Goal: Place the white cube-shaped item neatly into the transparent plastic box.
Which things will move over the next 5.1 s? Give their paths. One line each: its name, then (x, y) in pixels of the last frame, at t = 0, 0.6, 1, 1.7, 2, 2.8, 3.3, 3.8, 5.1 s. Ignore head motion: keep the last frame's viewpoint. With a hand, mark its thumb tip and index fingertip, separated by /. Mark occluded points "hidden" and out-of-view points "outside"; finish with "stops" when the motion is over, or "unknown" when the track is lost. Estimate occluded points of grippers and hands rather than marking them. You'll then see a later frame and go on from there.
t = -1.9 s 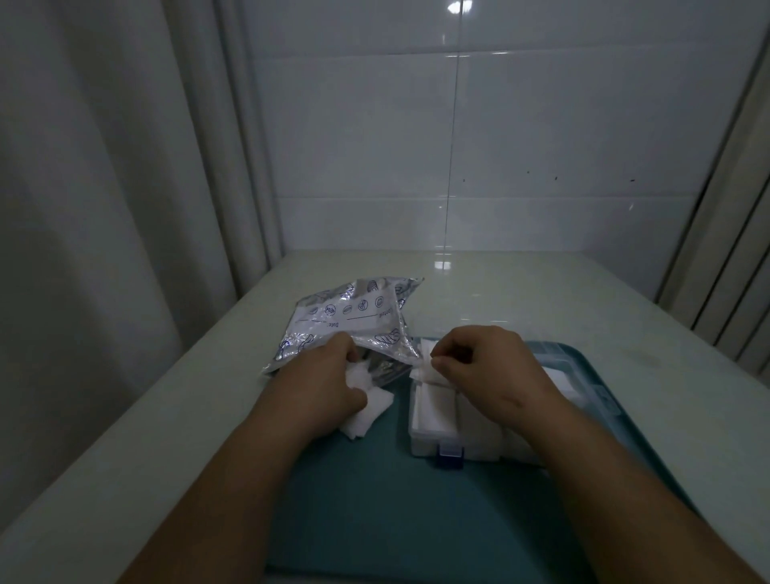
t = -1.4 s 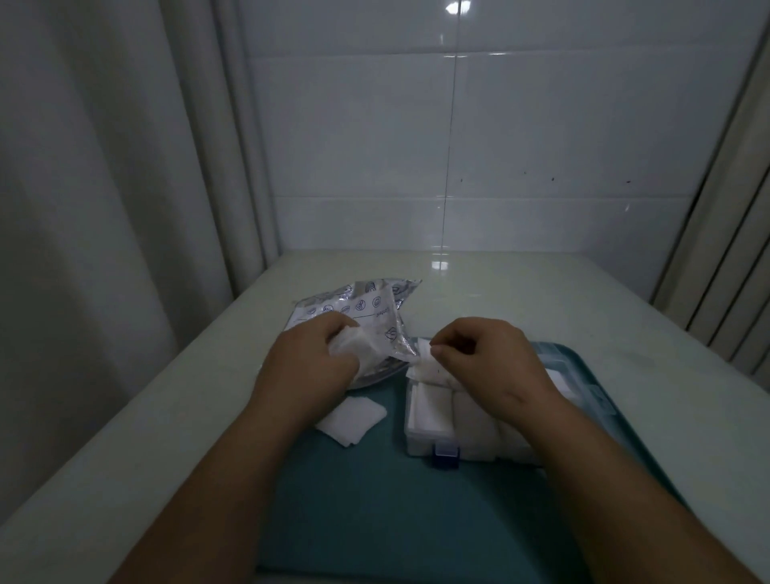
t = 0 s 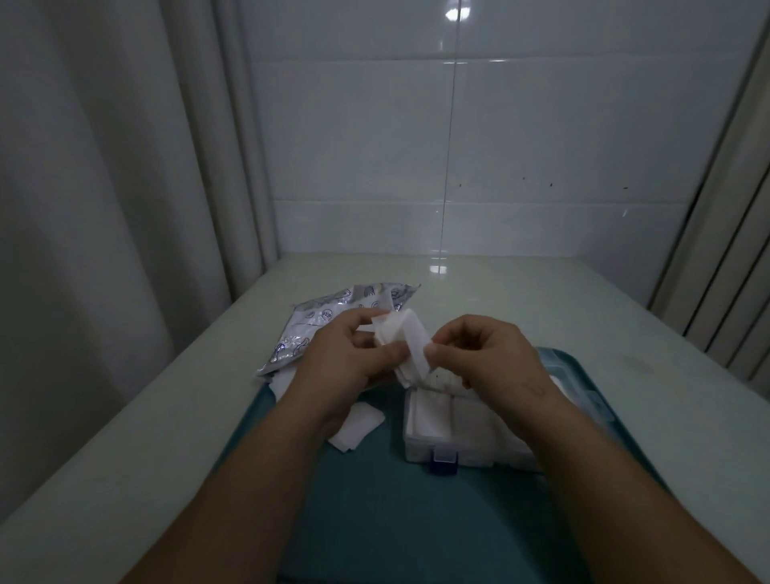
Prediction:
stack of white cotton pads: (404, 343) (413, 344) (415, 341) (411, 338) (424, 324) (416, 338) (421, 336) (424, 332) (413, 365)
left hand: (405, 349)/(394, 315) (407, 346)/(401, 320) (387, 325)/(396, 328) (382, 336)/(382, 319) (382, 337)/(381, 316) (393, 337)/(387, 322) (397, 335)/(397, 308) (391, 349)/(390, 312) (400, 388)/(404, 349)
right hand: (425, 344)/(432, 342) (421, 350)/(433, 321) (432, 348)/(427, 327) (435, 343)/(428, 331) (451, 328)/(439, 315) (436, 344)/(421, 331) (440, 338)/(429, 323) (446, 335)/(434, 320) (421, 378)/(420, 348)

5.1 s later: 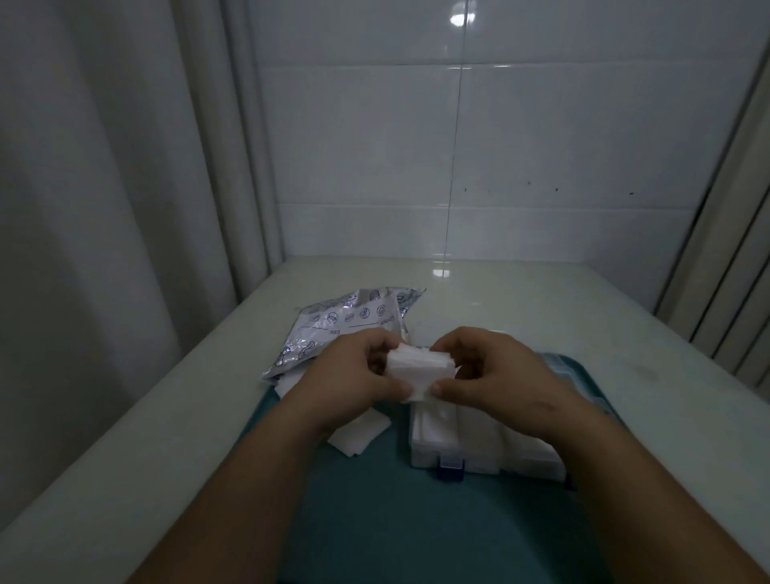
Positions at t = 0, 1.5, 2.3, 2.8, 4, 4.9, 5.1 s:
silver foil bag: (346, 321) (346, 321) (346, 321) (346, 321) (346, 321) (341, 337) (336, 313)
stack of white cotton pads: (420, 370) (540, 367) (601, 429) (596, 448) hidden (572, 438) (572, 438)
left hand: (406, 393)/(410, 354) (509, 345)/(486, 355) (560, 421)/(569, 410) (565, 429)/(549, 414) (408, 360)/(424, 354) (297, 353)/(286, 332) (301, 354)/(307, 342)
right hand: (427, 384)/(427, 353) (537, 356)/(546, 360) (582, 408)/(575, 400) (591, 418)/(587, 409) (490, 361)/(479, 358) (412, 356)/(401, 354) (417, 348)/(416, 341)

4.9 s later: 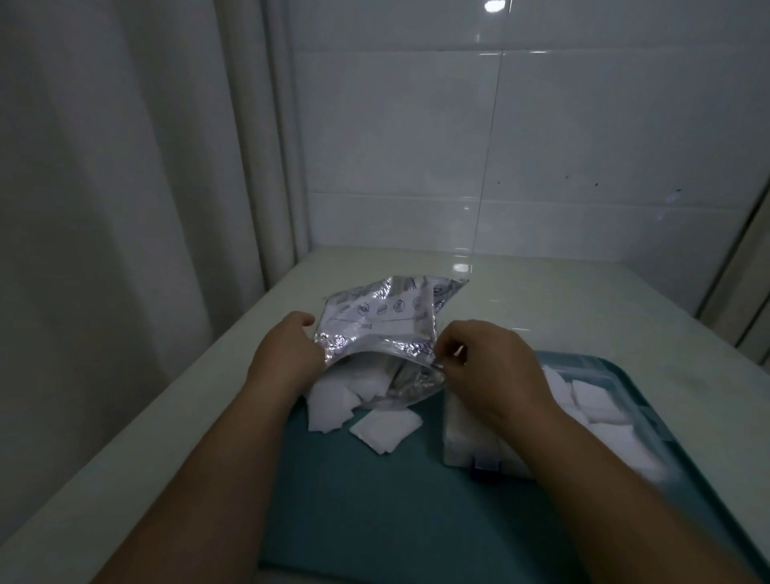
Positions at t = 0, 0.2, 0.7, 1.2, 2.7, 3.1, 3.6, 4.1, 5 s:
silver foil bag: (381, 328) (379, 301) (385, 283) (382, 317) (390, 315) stops
stack of white cotton pads: (373, 376) (373, 376) (373, 376) (373, 376) (404, 398) (406, 375) (402, 340) (470, 330) (484, 342)
left hand: (325, 342)/(314, 320) (330, 344)/(336, 332) (332, 320)/(337, 300) (313, 341)/(319, 328) (381, 400)/(418, 364) (386, 368)/(409, 346) (369, 331)/(370, 308) (424, 320)/(425, 300) (470, 357)/(472, 335)
right hand: (445, 351)/(434, 349) (450, 343)/(451, 336) (453, 332)/(451, 328) (449, 336)/(445, 318) (461, 342)/(452, 333) (488, 330)/(477, 320) (513, 316)/(505, 307) (473, 312)/(477, 319) (468, 350)/(480, 340)

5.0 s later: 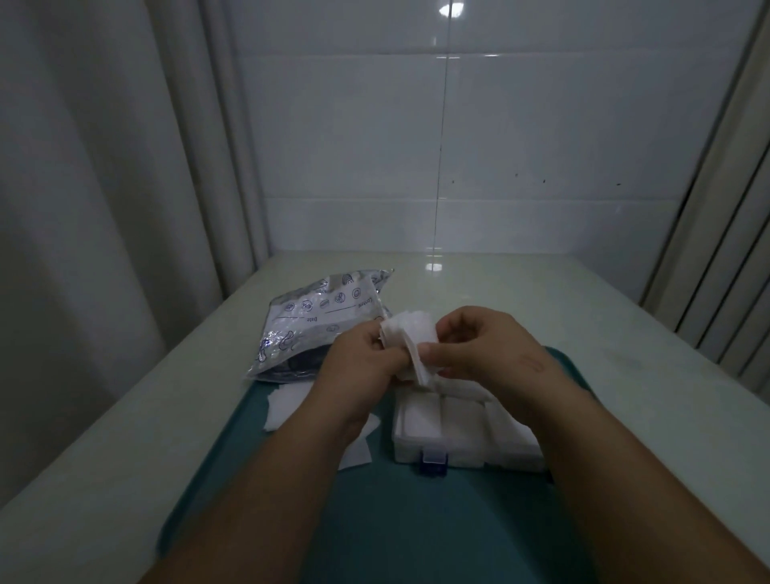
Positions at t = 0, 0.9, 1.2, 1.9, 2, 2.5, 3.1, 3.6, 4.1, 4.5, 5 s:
stack of white cotton pads: (410, 341) (421, 336) (422, 338) (430, 338) (431, 340) (445, 336) (484, 309) (498, 312) (499, 309) (496, 310) (494, 314)
stack of white cotton pads: hidden hidden hidden hidden hidden (409, 340) (431, 358) (458, 381) (482, 403) (487, 413) (501, 422)
left hand: (420, 355)/(421, 333) (412, 342)/(429, 323) (415, 343)/(423, 320) (423, 347)/(423, 321) (423, 348)/(419, 317) (421, 352)/(418, 323) (411, 365)/(424, 321) (435, 366)/(437, 350) (472, 384)/(487, 380) (465, 390)/(487, 391) (474, 394)/(483, 395)
right hand: (416, 349)/(428, 338) (429, 340)/(437, 333) (427, 343)/(441, 336) (432, 342)/(441, 332) (434, 342)/(440, 334) (443, 340)/(445, 333) (487, 314)/(483, 313) (498, 314)/(498, 313) (502, 310)/(501, 308) (499, 311)/(500, 309) (497, 314)/(496, 312)

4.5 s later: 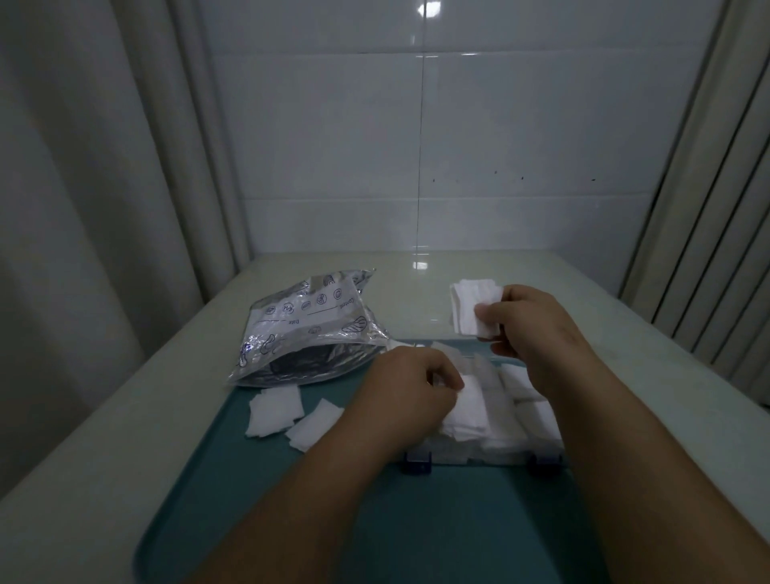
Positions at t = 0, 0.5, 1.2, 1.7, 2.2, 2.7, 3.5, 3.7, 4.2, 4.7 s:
stack of white cotton pads: (475, 307) (474, 311) (509, 357) (518, 379) (522, 386) (518, 385) hidden hidden hidden hidden
stack of white cotton pads: (467, 409) (481, 418) (488, 419) stops
left hand: (446, 387)/(468, 388) (455, 391)/(464, 391) (464, 403)/(461, 402) (454, 412)/(448, 422) (455, 409)/(453, 415) (456, 403)/(455, 414) (449, 400)/(436, 418) (451, 399)/(441, 413) (447, 396)/(437, 415) (458, 390)/(446, 377)
right hand: (478, 307)/(479, 305) (476, 311)/(475, 309) (526, 337)/(522, 332) (520, 357)/(539, 347) (510, 368)/(533, 351) (525, 366)/(533, 347) (509, 374)/(516, 354) (513, 370)/(517, 353) (513, 364)/(521, 351) (505, 369)/(513, 361)

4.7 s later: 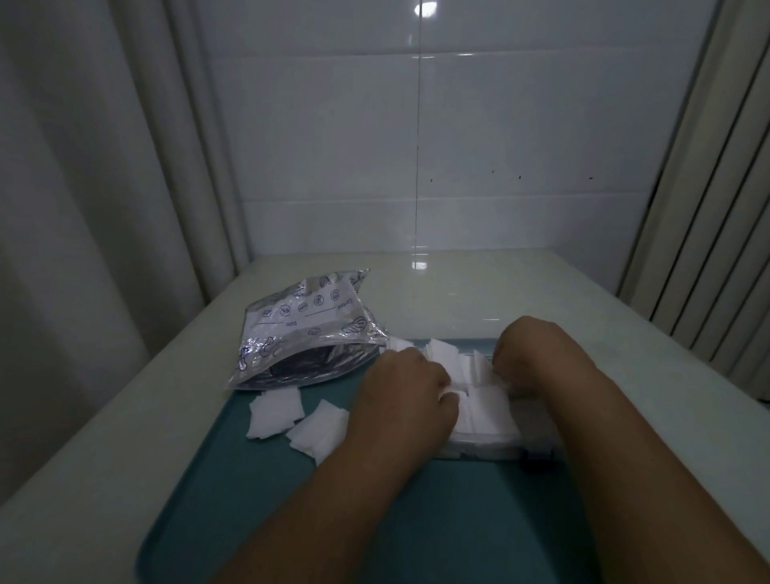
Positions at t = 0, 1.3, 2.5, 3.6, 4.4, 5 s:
thin bunch of white cotton pads: (274, 412) (274, 412) (288, 410) (281, 391) (358, 341) (382, 369)
thin bunch of white cotton pads: (319, 431) (319, 431) (319, 431) (338, 387) (407, 339) (399, 339)
left hand: (457, 388)/(445, 374) (466, 405)/(443, 353) (284, 378)/(262, 377) (292, 392)/(295, 349) (369, 349)/(361, 307) (369, 360)/(385, 324)
right hand: (503, 366)/(511, 358) (473, 373)/(463, 365) (329, 396)/(343, 392) (328, 388)/(328, 382) (418, 326)/(415, 308) (403, 327)/(409, 314)

